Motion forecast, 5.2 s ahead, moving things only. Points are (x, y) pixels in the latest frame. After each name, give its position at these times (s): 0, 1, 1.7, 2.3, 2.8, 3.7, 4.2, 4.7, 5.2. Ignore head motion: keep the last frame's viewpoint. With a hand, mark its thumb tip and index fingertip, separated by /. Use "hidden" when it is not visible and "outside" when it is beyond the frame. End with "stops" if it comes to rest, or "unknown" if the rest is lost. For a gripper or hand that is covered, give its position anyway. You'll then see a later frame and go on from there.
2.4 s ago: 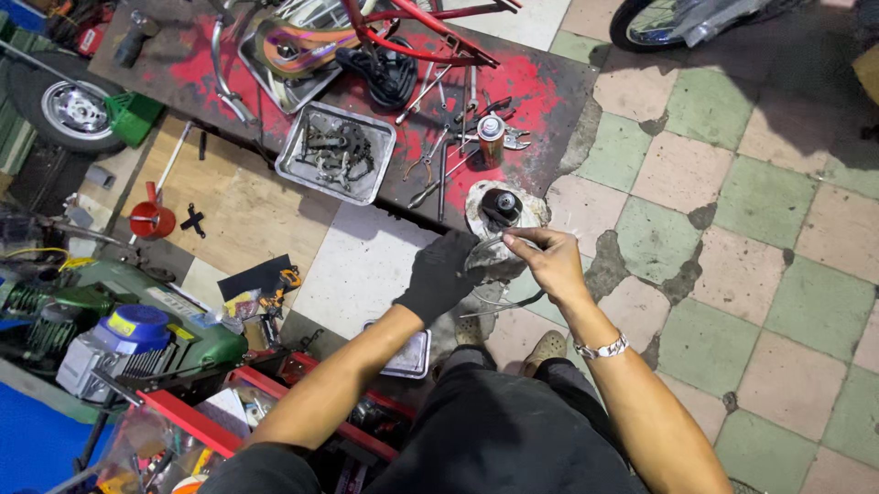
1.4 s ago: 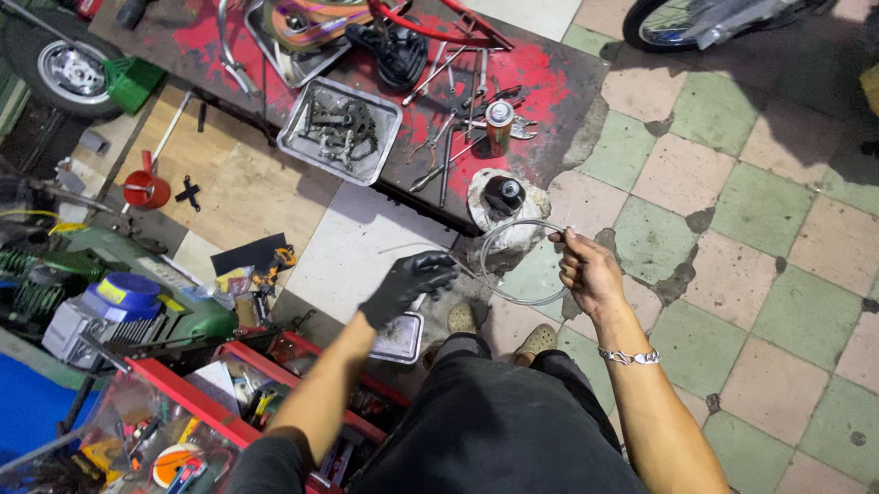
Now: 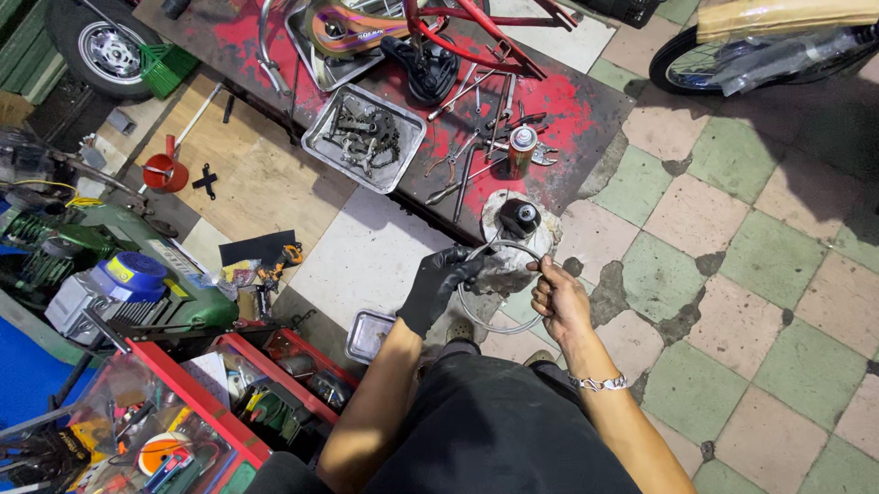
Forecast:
coiled grey cable: (503, 287) (504, 287) (503, 303) (509, 293) (515, 304) (508, 296) (518, 285) (527, 290) (497, 268)
left hand: (475, 266)/(478, 261) (486, 255)/(483, 250) (488, 239)/(490, 238) (466, 283)/(472, 272) (501, 297)/(521, 290) (498, 294)/(501, 300) (512, 293)/(507, 308) (501, 296)/(502, 297) (488, 290)/(485, 287)
right hand: (547, 260)/(531, 269) (516, 272)/(512, 268) (516, 264)/(515, 260) (536, 257)/(532, 256) (519, 266)/(512, 264) (512, 318)/(516, 315) (512, 319)/(525, 317) (510, 305)/(504, 292) (531, 288)/(545, 270)

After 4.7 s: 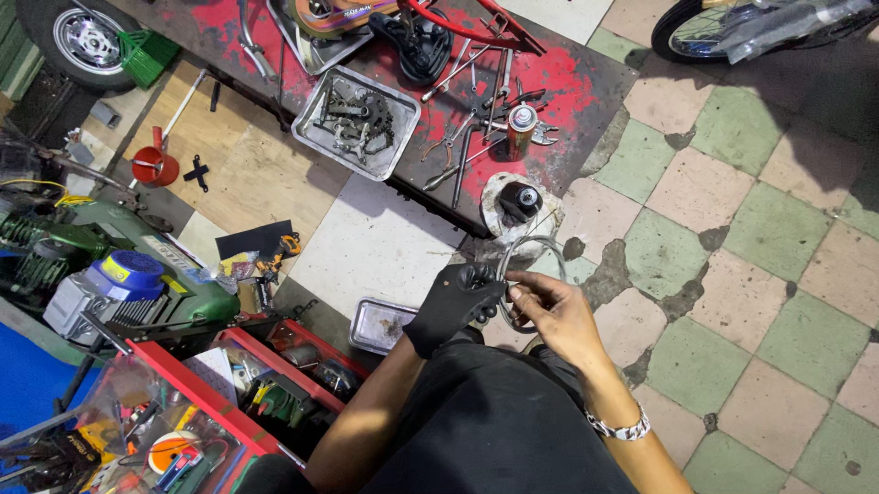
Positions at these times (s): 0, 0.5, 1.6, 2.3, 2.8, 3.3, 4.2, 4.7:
coiled grey cable: (530, 279) (499, 257) (356, 191) (274, 57) hidden hidden hidden hidden
black oil bottle: (518, 200) (518, 200) (518, 200) (518, 200) (518, 200) (518, 200) (563, 210) (594, 202)
dirty white rag: (522, 220) (522, 220) (522, 220) (522, 220) (522, 220) (522, 220) (564, 234) (595, 253)
left hand: (504, 285)/(505, 286) (490, 279)/(487, 276) (353, 198)/(356, 204) (275, 82)/(271, 72) (371, 46)/(373, 40) (351, 96)/(352, 91) (541, 231)/(553, 208) (566, 237)/(570, 204)
right hand: (513, 294)/(506, 281) (533, 275)/(547, 256) (434, 234)/(427, 236) (378, 191)/(377, 193) (336, 207)/(337, 208) (363, 209)/(365, 209) (545, 271)/(560, 270) (579, 310)/(570, 293)

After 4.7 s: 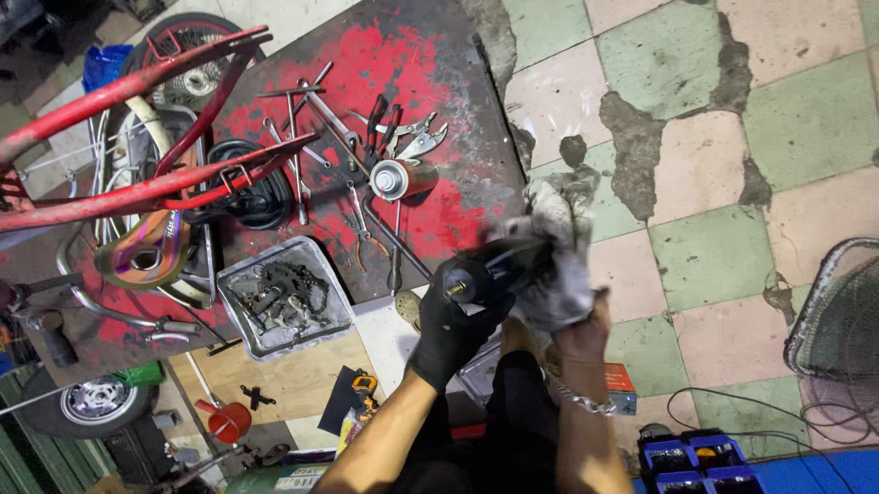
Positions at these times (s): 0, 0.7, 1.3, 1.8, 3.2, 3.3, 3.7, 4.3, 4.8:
black oil bottle: (492, 272) (528, 326) (522, 318) (528, 361) (511, 294) (525, 299) (567, 373) (549, 317) (630, 327)
dirty white rag: (556, 261) (565, 264) (550, 250) (543, 265) (532, 244) (528, 258) (480, 362) (514, 414) (531, 358)
left hand: (509, 300)/(477, 267) (544, 353)/(516, 302) (538, 339)/(509, 293) (514, 354)/(525, 345) (524, 313)/(500, 269) (538, 335)/(513, 285) (510, 322)/(542, 276) (531, 349)/(535, 289) (531, 304)/(521, 276)
right hand: (602, 294)/(579, 276) (584, 309)/(556, 281) (574, 266)/(556, 280) (507, 277)/(500, 294) (569, 270)/(536, 253) (573, 283)/(541, 262) (535, 344)/(568, 329) (571, 338)/(591, 286) (608, 333)/(626, 285)

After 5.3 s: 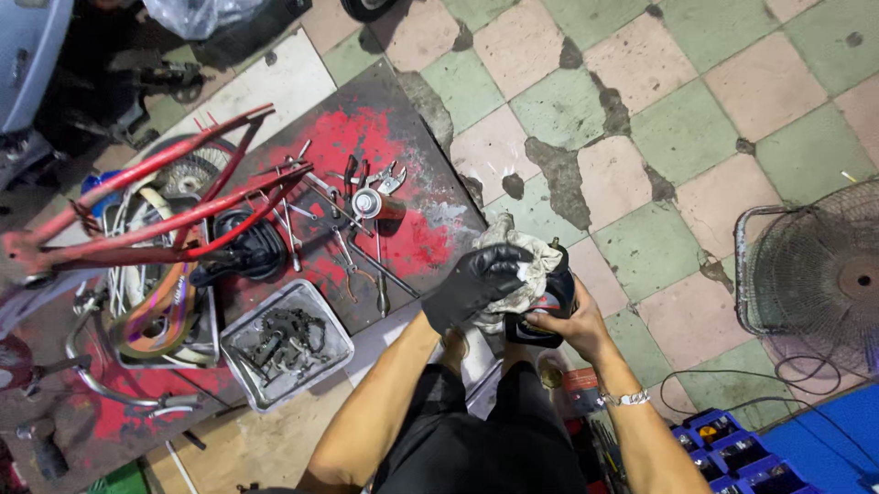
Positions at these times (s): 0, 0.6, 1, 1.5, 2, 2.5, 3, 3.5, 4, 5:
black oil bottle: (543, 302) (513, 336) (507, 327) (509, 301) (505, 317) (495, 331) (493, 330) (535, 371) (546, 336) (507, 199)
dirty white rag: (519, 272) (471, 254) (473, 244) (471, 246) (464, 259) (461, 274) (462, 281) (470, 288) (470, 276) (440, 251)
left hand: (522, 285)/(526, 261) (523, 314)/(533, 288) (516, 308)/(526, 286) (512, 283)/(483, 258) (484, 322)/(480, 289) (448, 303)/(455, 285) (468, 325)/(470, 303) (481, 370)/(497, 361) (450, 330)/(456, 283) (440, 251)/(397, 230)
right hand: (529, 321)/(541, 278) (512, 360)/(512, 328) (504, 349)/(505, 309) (504, 318)/(525, 275) (502, 344)/(520, 294) (515, 354)/(503, 303) (509, 346)/(507, 304) (545, 393)/(517, 351) (555, 361)/(532, 325) (504, 218)/(527, 199)

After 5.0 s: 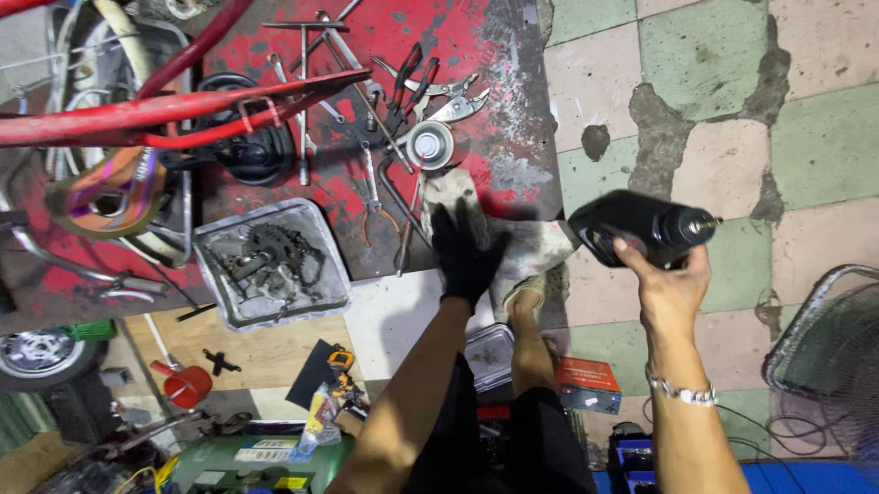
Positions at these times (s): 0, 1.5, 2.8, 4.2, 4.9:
black oil bottle: (639, 229) (631, 252) (473, 251) hidden hidden
dirty white rag: (505, 240) (492, 256) (417, 342) (216, 341) (72, 250)
chrome handlebar with brake levers: (16, 222) (16, 222) (16, 222) (16, 222) (68, 254)
left hand: (505, 240)/(457, 203) (535, 264)/(546, 240) (385, 385)/(381, 358) (106, 379)/(103, 367) (38, 253)/(27, 251)
right hand: (619, 243)/(654, 224) (614, 265)/(655, 245) (362, 353)/(379, 332) (170, 336)/(206, 342) (142, 306)/(158, 300)

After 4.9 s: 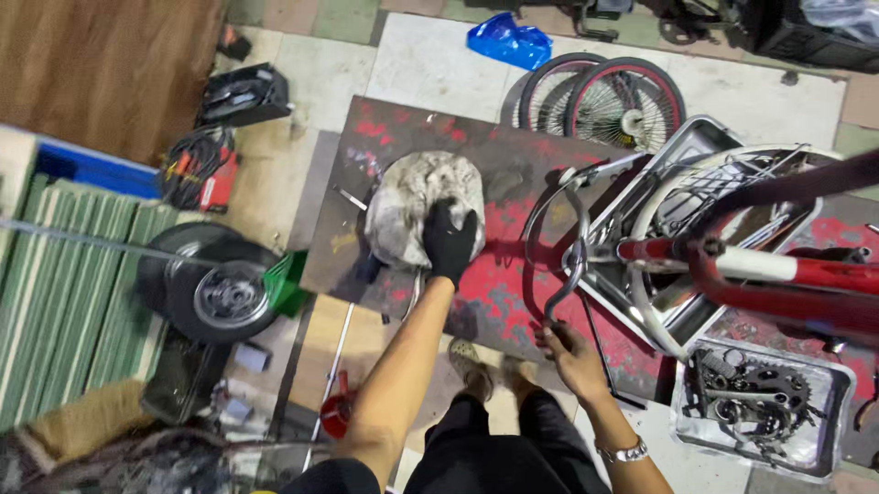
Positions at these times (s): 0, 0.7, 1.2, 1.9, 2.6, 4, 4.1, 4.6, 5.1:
dirty white rag: (419, 209) (405, 175) stops
chrome handlebar with brake levers: (580, 251) (555, 260) (540, 249) (540, 248) (538, 244) (529, 254) stops
left hand: (475, 212)/(453, 200) (536, 205)/(531, 205) (537, 184)/(534, 185) (524, 195)/(528, 193) (553, 185)/(552, 187) (540, 186)/(539, 185) (537, 189)/(532, 191) (541, 191)/(533, 197) (539, 192)/(536, 197)
right hand: (547, 332)/(541, 330) (600, 183)/(584, 199) (591, 186)/(577, 198) (592, 185)/(577, 194) (582, 178)/(573, 186) (570, 184)/(571, 204) (570, 182)/(566, 200) (571, 191)/(573, 210) (568, 183)/(571, 202)

